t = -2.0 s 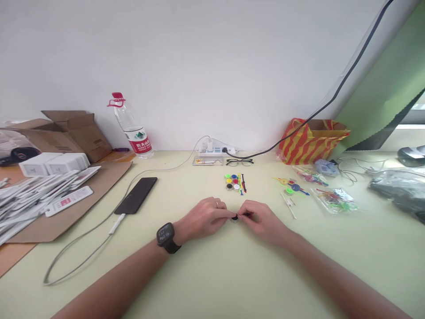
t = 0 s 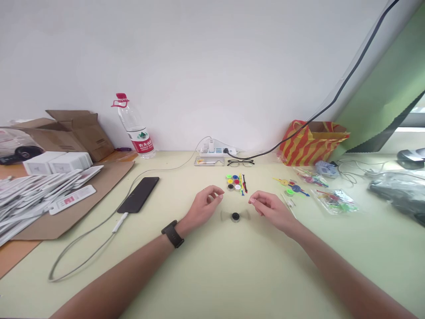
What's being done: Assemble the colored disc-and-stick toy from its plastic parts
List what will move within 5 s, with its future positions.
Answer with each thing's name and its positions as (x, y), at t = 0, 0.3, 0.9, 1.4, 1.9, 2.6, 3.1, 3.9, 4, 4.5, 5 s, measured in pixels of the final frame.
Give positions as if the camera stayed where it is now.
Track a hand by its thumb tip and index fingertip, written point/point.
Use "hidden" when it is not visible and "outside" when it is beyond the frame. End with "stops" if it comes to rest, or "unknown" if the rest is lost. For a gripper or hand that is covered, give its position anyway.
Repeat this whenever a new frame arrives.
clear plastic bag: hidden hidden hidden hidden (274, 169) (278, 152) (240, 151) (227, 149) (227, 149) (239, 174) (242, 178)
left hand: (224, 195)/(225, 197) (222, 195)/(222, 199) (227, 197)/(220, 204) (221, 190)/(218, 200) (222, 193)/(219, 202) (237, 177)/(231, 162) (240, 161)/(240, 155) (232, 166)/(228, 161) (230, 167)/(227, 160) (232, 179)/(233, 175) (233, 180)/(231, 181)
right hand: (250, 199)/(252, 208) (253, 201)/(254, 207) (253, 203)/(252, 206) (270, 172)/(264, 169) (270, 171)/(266, 166) (279, 149)/(275, 155) (248, 139)/(245, 141) (238, 170)/(239, 171) (239, 171)/(241, 172) (248, 157)/(246, 154) (251, 155)/(252, 159)

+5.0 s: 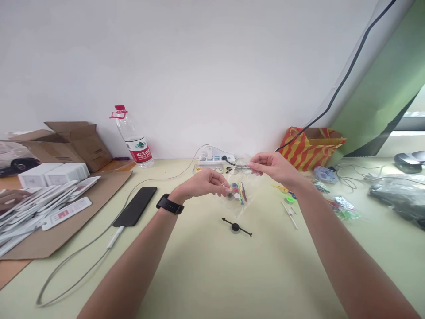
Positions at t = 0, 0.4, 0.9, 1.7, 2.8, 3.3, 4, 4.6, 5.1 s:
black arrow spinner: (235, 227) (235, 227) (235, 227) (235, 227) (235, 227) (235, 227) (235, 227) (239, 198) (247, 175)
clear plastic bag: (242, 189) (240, 184) (237, 173) (233, 166) (240, 172) (244, 174) (210, 166) (211, 173) (227, 184)
left hand: (232, 191)/(230, 192) (230, 183)/(227, 187) (228, 171)/(228, 176) (229, 165)/(233, 165) (245, 193)/(253, 155) (238, 189)/(250, 163) (210, 180)/(211, 155) (213, 187)/(213, 165) (230, 199)/(232, 174)
right hand: (249, 166)/(251, 168) (252, 164)/(254, 169) (251, 154)/(252, 154) (251, 169)/(237, 167) (258, 144)/(229, 163) (241, 153)/(222, 167) (236, 202)/(247, 202) (247, 198)/(249, 204) (254, 176)/(254, 182)

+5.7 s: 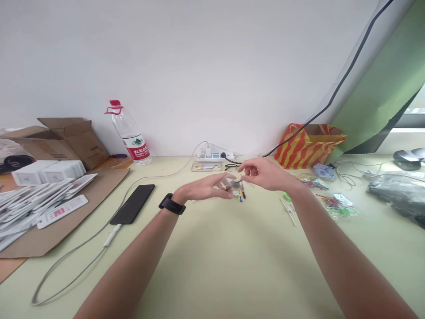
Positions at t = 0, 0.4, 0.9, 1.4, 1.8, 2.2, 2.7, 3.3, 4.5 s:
black arrow spinner: (229, 186) (217, 193) (216, 196) (216, 197) (217, 198) (215, 200) (213, 201) (214, 200) (217, 202)
green arrow spinner: (287, 197) (287, 197) (287, 197) (266, 160) (246, 175) (230, 189) (225, 194) (225, 195) (229, 195)
yellow arrow spinner: (282, 187) (282, 187) (282, 187) (282, 187) (282, 187) (283, 186) (283, 186) (276, 169) (234, 181)
left hand: (235, 197)/(241, 181) (233, 197)/(236, 185) (235, 190)/(239, 186) (234, 186)/(240, 184) (233, 183)/(241, 182) (233, 182)/(238, 188) (233, 184)/(236, 189) (233, 183)/(237, 190) (235, 180)/(239, 192)
right hand: (243, 177)/(240, 176) (276, 176)/(275, 177) (279, 193)/(277, 189) (278, 157)/(279, 155) (259, 173)/(259, 170) (249, 180)/(245, 177) (285, 186)/(286, 185) (271, 172)/(271, 164) (239, 175)/(238, 171)

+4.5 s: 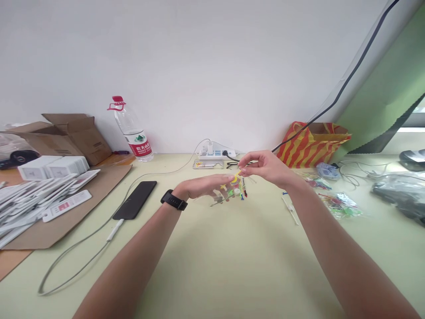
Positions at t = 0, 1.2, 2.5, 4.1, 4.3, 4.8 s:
black arrow spinner: (218, 198) (219, 199) (220, 200) (235, 198) (248, 204) (246, 198)
clear plastic bag: (230, 190) (231, 190) (232, 189) (251, 195) (265, 192) (255, 187)
green arrow spinner: (230, 192) (227, 196) (228, 195) (242, 190) (253, 192) (248, 187)
yellow arrow spinner: (236, 178) (222, 193) (222, 194) (240, 205) (257, 209) (255, 203)
red arrow spinner: (292, 184) (292, 184) (253, 163) (250, 199) (263, 199) (256, 193)
blue arrow spinner: (285, 193) (285, 193) (285, 193) (285, 193) (285, 193) (297, 190)
left hand: (237, 177)/(241, 189) (236, 176)/(241, 186) (235, 174)/(243, 183) (231, 184)/(256, 184) (260, 204)/(264, 204) (262, 200)/(257, 196)
right hand: (241, 172)/(240, 168) (292, 180)/(294, 179) (254, 154)/(254, 159) (263, 166)/(268, 170) (272, 159)/(271, 159) (296, 194)/(296, 189)

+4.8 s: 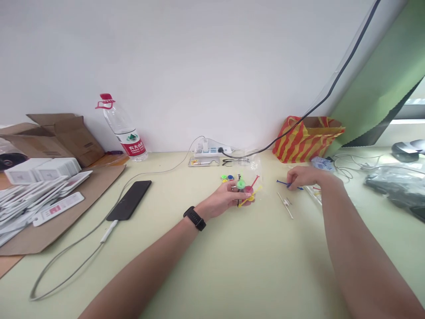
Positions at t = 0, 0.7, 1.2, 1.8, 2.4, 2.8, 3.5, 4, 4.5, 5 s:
black arrow spinner: (239, 195) (221, 200) (220, 201) (218, 202) (219, 202) (218, 200) hidden hidden hidden hidden
clear plastic bag: (248, 184) (230, 188) (228, 188) (228, 188) (228, 189) (226, 188) (229, 190) stops
green arrow spinner: (241, 184) (224, 198) (223, 197) (223, 196) (223, 197) (222, 196) (228, 196) stops
yellow arrow spinner: (249, 199) (231, 203) hidden hidden hidden hidden hidden (232, 211) hidden hidden
red arrow spinner: (249, 190) (232, 198) (229, 195) (228, 195) (229, 195) (229, 195) hidden hidden hidden hidden
blue arrow spinner: (291, 185) (239, 154) (237, 162) (234, 177) (235, 188) (231, 190) (234, 192) stops
white arrow spinner: (286, 203) (286, 203) (286, 203) (286, 203) (286, 203) (286, 203) (281, 198) (267, 168) (235, 162) (233, 169)
left hand: (254, 197)/(250, 193) (241, 209)/(233, 197) (237, 207)/(230, 197) (232, 206)/(227, 199) (233, 206)/(228, 197) (234, 205)/(229, 191) (238, 205)/(231, 193) stops
right hand: (290, 189)/(290, 184) (236, 159)/(241, 145) (231, 169)/(233, 158) (238, 162)/(233, 165) (243, 171)/(235, 172) (253, 157)/(249, 156) (283, 204)/(275, 195) (265, 165)/(262, 162) (238, 160)/(232, 159) (239, 163)/(232, 167)

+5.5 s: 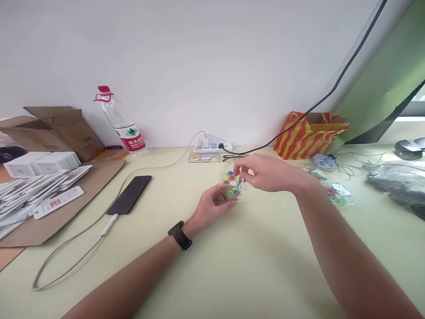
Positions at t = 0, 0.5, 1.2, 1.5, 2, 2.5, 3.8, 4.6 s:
black arrow spinner: hidden hidden hidden hidden hidden hidden (227, 206) (221, 218)
clear plastic bag: (230, 188) (234, 183) (231, 183) (233, 187) (234, 185) (235, 188) (234, 200) (230, 212)
green arrow spinner: (230, 193) (228, 189) (223, 189) (236, 194) (236, 191) (233, 193) (229, 202) (229, 211)
yellow arrow spinner: hidden (236, 197) (238, 199) (234, 206) (234, 205) (235, 205) (235, 214) (226, 229)
red arrow spinner: hidden hidden hidden hidden hidden hidden (237, 210) (229, 223)
blue arrow spinner: (236, 191) (234, 188) (229, 191) (231, 193) (235, 196) (239, 199) (243, 207) (237, 222)
white arrow spinner: (240, 179) (244, 179) (233, 185) (238, 192) (237, 192) (238, 194) (237, 201) (237, 210)
left hand: (238, 203)/(236, 189) (235, 196)/(232, 184) (239, 202)/(236, 196) (238, 201)/(236, 191) (234, 193)/(236, 190) (238, 199)/(237, 191) (202, 176)/(226, 178) (231, 194)/(225, 195)
right hand: (244, 175)/(241, 180) (243, 169)/(242, 173) (235, 161)/(230, 158) (236, 161)/(233, 154) (241, 174)/(240, 176) (240, 167)/(236, 167) (244, 193)/(247, 199) (242, 193)/(241, 185)

